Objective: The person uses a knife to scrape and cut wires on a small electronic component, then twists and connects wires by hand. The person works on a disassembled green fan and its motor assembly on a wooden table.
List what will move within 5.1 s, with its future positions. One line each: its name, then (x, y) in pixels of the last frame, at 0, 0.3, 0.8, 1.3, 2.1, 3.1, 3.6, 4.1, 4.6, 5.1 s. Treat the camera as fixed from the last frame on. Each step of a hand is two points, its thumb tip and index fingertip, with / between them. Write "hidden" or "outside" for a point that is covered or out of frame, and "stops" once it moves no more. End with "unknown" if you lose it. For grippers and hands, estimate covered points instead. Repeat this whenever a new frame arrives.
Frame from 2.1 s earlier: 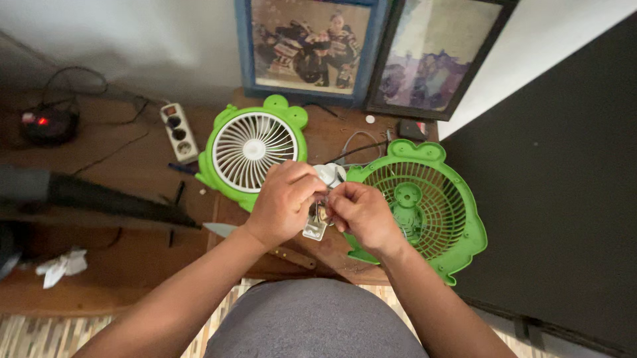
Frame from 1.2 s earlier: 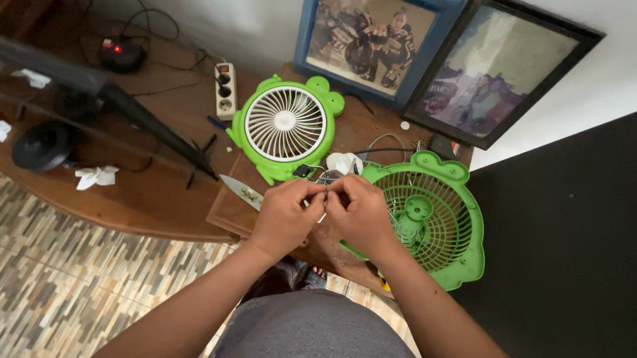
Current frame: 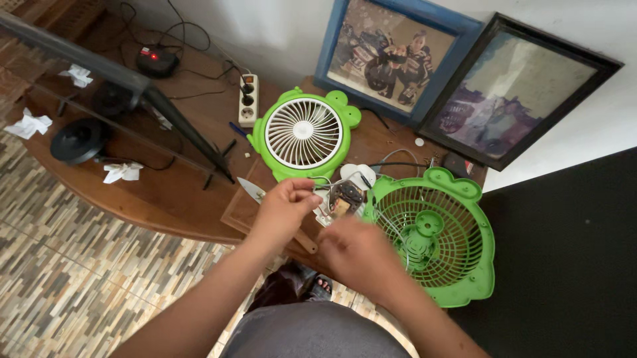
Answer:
kitchen knife with wooden handle: (277, 214) (277, 214) (264, 219) (286, 214) (335, 202) (343, 198) (340, 199) stops
left hand: (318, 198)/(314, 186) (313, 192)/(313, 188) (314, 187)/(312, 187) (325, 176)/(323, 172) (335, 199)/(337, 199) (335, 190)/(341, 192) (336, 190)/(341, 196) (334, 191)/(341, 197) (336, 195)/(339, 200) (338, 195)/(342, 201)
right hand: (326, 245)/(324, 242) (290, 261)/(287, 246) (278, 249)/(278, 235) outside/(358, 349) (332, 221)/(352, 191) (341, 217)/(356, 186) (339, 221)/(355, 188) stops

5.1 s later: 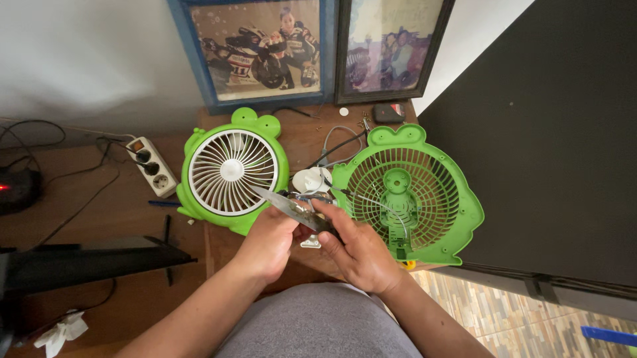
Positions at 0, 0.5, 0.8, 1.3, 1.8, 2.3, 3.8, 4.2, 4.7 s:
kitchen knife with wooden handle: (309, 217) (309, 217) (308, 216) (308, 216) (308, 213) (306, 209) (326, 212) (341, 210) (340, 257)
right hand: (321, 237)/(318, 201) (322, 237)/(317, 202) (321, 237)/(317, 201) (319, 235)/(316, 203) (318, 231)/(316, 204) (316, 229)/(316, 204) (337, 213)/(325, 217) (332, 230)/(327, 209) (357, 281)/(339, 237)

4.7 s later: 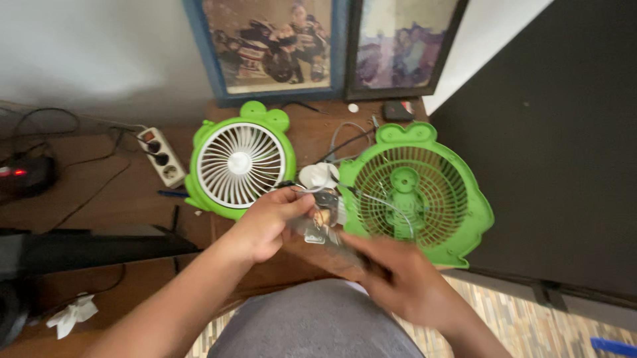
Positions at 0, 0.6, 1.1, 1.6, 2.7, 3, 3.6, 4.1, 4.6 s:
kitchen knife with wooden handle: (348, 256) (269, 266) (261, 257) (261, 257) (242, 258) (153, 322) (145, 304) (123, 307) (123, 307)
fan motor assembly with white blades and wires: (321, 205) (321, 204) (320, 200) (320, 198) (310, 200) (308, 198) (302, 194) (307, 199) (314, 195)
left hand: (307, 198)/(310, 203) (315, 192)/(311, 199) (316, 196)/(317, 204) (328, 196)/(331, 205) (283, 267)/(282, 261) (189, 308)/(195, 289) (170, 297)/(173, 284) (289, 255)/(284, 240) (310, 195)/(314, 202)
right hand: (364, 280)/(346, 235) (279, 282)/(278, 271) (293, 277)/(294, 266) (341, 211)/(341, 207) (334, 206)/(338, 212) (339, 201)/(341, 205) (341, 209)/(342, 212) (329, 211)/(330, 217) (328, 210)/(324, 205)

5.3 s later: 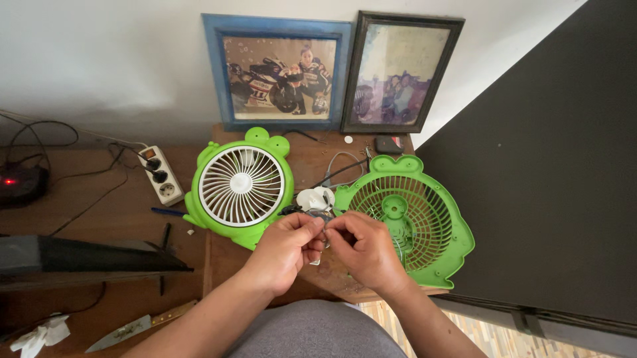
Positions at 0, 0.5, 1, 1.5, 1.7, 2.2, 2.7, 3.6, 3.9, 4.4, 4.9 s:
left hand: (317, 221)/(317, 227) (316, 220)/(316, 228) (317, 220)/(317, 229) (317, 222)/(320, 233) (318, 220)/(321, 227) (318, 228)/(316, 227) (315, 237)/(313, 234) (314, 236)/(309, 234) (316, 232)/(311, 231) stops

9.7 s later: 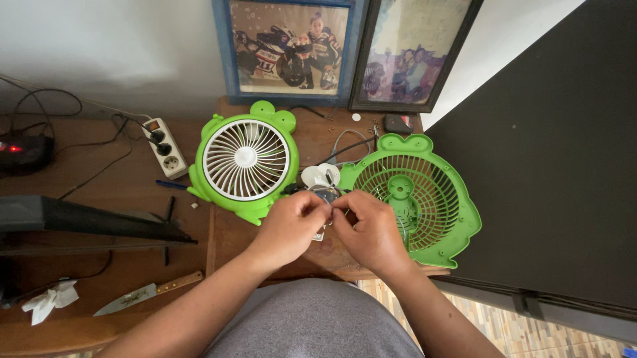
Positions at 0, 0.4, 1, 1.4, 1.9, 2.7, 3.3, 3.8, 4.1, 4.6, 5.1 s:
left hand: (328, 208)/(326, 211) (329, 200)/(327, 212) (323, 210)/(323, 215) (326, 206)/(324, 209) (330, 215)/(323, 210) (326, 214)/(321, 213) (324, 211)/(321, 213) (323, 199)/(318, 213) stops

